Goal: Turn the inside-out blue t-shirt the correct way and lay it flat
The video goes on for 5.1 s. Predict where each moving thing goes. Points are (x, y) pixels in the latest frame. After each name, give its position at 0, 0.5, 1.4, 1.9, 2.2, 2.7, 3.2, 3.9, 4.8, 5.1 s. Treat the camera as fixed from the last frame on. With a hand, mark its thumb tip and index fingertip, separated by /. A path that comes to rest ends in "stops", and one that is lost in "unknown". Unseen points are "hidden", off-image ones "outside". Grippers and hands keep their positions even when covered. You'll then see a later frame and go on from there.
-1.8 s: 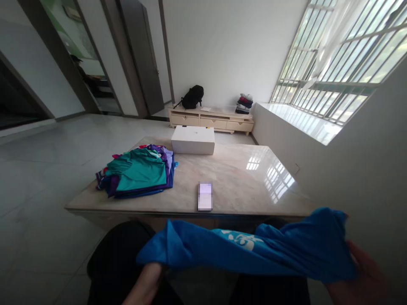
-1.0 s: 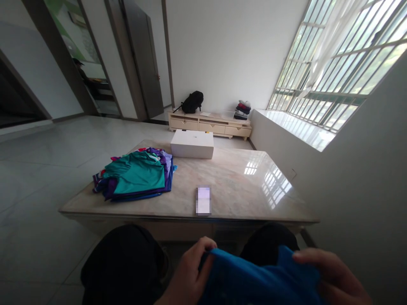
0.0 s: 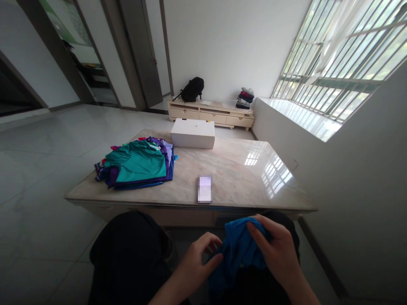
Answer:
blue t-shirt with white logo: (238, 250) (234, 242) (220, 252) (226, 248) (230, 248) (250, 249) (227, 245) (221, 238) (213, 251) (217, 255)
left hand: (225, 257)/(223, 249) (205, 236)/(208, 240) (191, 240)/(194, 247) (185, 255)/(197, 249) (193, 246)/(198, 249) (225, 260)/(233, 252) (192, 230)/(199, 226) (185, 223)/(187, 224) (172, 218)/(172, 219) (175, 234)/(179, 232)
right hand: (247, 225)/(245, 232) (254, 229)/(249, 228) (242, 230)/(240, 232) (249, 221)/(248, 223) (250, 222)/(246, 215) (258, 226)/(250, 221) (258, 230)/(253, 228) (261, 221)/(258, 218) (267, 256)/(272, 249) (257, 235)/(256, 234)

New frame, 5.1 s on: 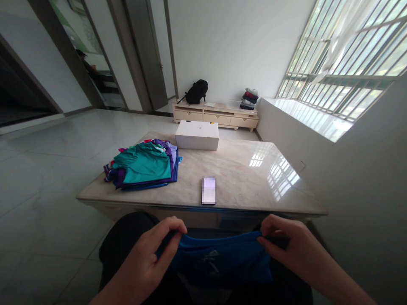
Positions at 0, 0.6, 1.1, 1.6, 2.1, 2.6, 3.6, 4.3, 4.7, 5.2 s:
blue t-shirt with white logo: (221, 258) (224, 249) (218, 244) (217, 244) (219, 252) (216, 250) (212, 241) (213, 236) (215, 237) (215, 239)
left hand: (179, 236)/(183, 233) (184, 243)/(196, 237) (173, 234)/(183, 232) (175, 228)/(177, 228) (183, 254)/(184, 238) (178, 233)/(174, 231) (214, 219)/(210, 227) (211, 218)/(212, 221) (214, 226)/(217, 232) (217, 235)/(215, 233)
right hand: (262, 239)/(262, 238) (265, 225)/(262, 225) (264, 227)/(260, 224) (261, 229)/(257, 232) (259, 229)/(259, 233) (257, 233)/(261, 238) (221, 225)/(221, 229) (216, 220)/(215, 222) (217, 226)/(217, 228) (218, 224)/(216, 231)

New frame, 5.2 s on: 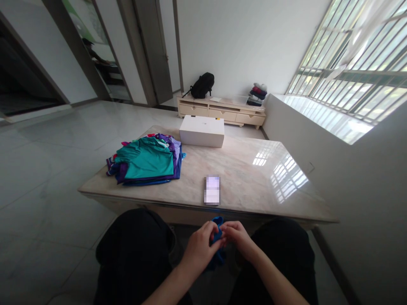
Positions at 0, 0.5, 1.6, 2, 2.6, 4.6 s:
blue t-shirt with white logo: (218, 243) (218, 243) (225, 253) (227, 255) (225, 247) (233, 254)
left hand: (220, 239)/(218, 237) (214, 235)/(221, 232) (225, 258)/(235, 261) (219, 249)/(231, 244) (205, 231)/(209, 219) (221, 252)/(217, 236)
right hand: (222, 227)/(219, 234) (221, 233)/(217, 234) (232, 256)/(214, 230) (237, 252)/(233, 244) (240, 242)/(237, 238) (245, 239)/(239, 234)

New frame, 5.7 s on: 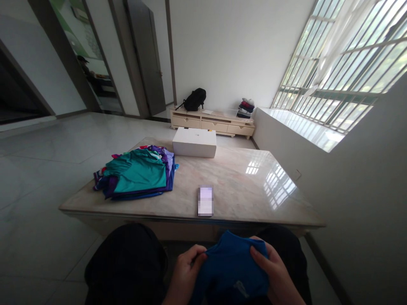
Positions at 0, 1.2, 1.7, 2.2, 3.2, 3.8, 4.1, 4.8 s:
blue t-shirt with white logo: (231, 269) (239, 274) (261, 161) (300, 123) (249, 180) (245, 188) (245, 187) (249, 178)
left hand: (208, 252)/(207, 261) (220, 274)/(218, 282) (264, 95)/(246, 107) (289, 100)/(272, 104) (242, 156)/(241, 151) (183, 180)/(184, 181) (183, 181)/(183, 183) (159, 173)/(160, 174)
right hand: (251, 248)/(247, 248) (252, 254)/(250, 257) (315, 78)/(302, 89) (347, 95)/(328, 105) (262, 156)/(265, 151) (234, 181)/(241, 175) (233, 184)/(240, 179) (239, 174)/(245, 170)

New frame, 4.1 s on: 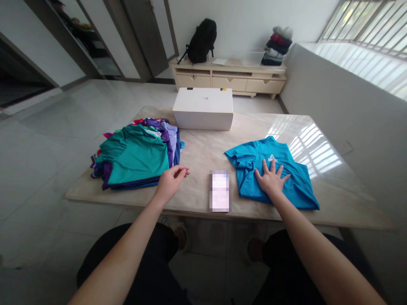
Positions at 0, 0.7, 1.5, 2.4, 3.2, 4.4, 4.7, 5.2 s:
blue t-shirt with white logo: (272, 173) (279, 158) (280, 153) stops
teal green t-shirt: (135, 155) (135, 155) (135, 155) (135, 155) (134, 151) (134, 148) (134, 147) (133, 141)
left hand: (187, 169)/(189, 170) (153, 160)/(156, 161) (157, 163)/(152, 158) (157, 164)/(160, 165) (158, 162)/(155, 161) unknown
right hand: (256, 168)/(265, 160) (264, 152)/(272, 146) (272, 165)/(275, 156) (266, 162)/(263, 160) stops

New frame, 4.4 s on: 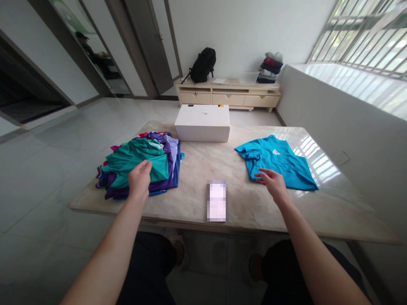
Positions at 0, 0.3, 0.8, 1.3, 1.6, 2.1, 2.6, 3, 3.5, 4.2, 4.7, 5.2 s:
teal green t-shirt: (137, 160) (137, 159) (138, 154) (195, 232) (211, 242) (240, 295) (228, 268) (217, 298) (217, 296) (216, 299) (226, 274) (229, 271)

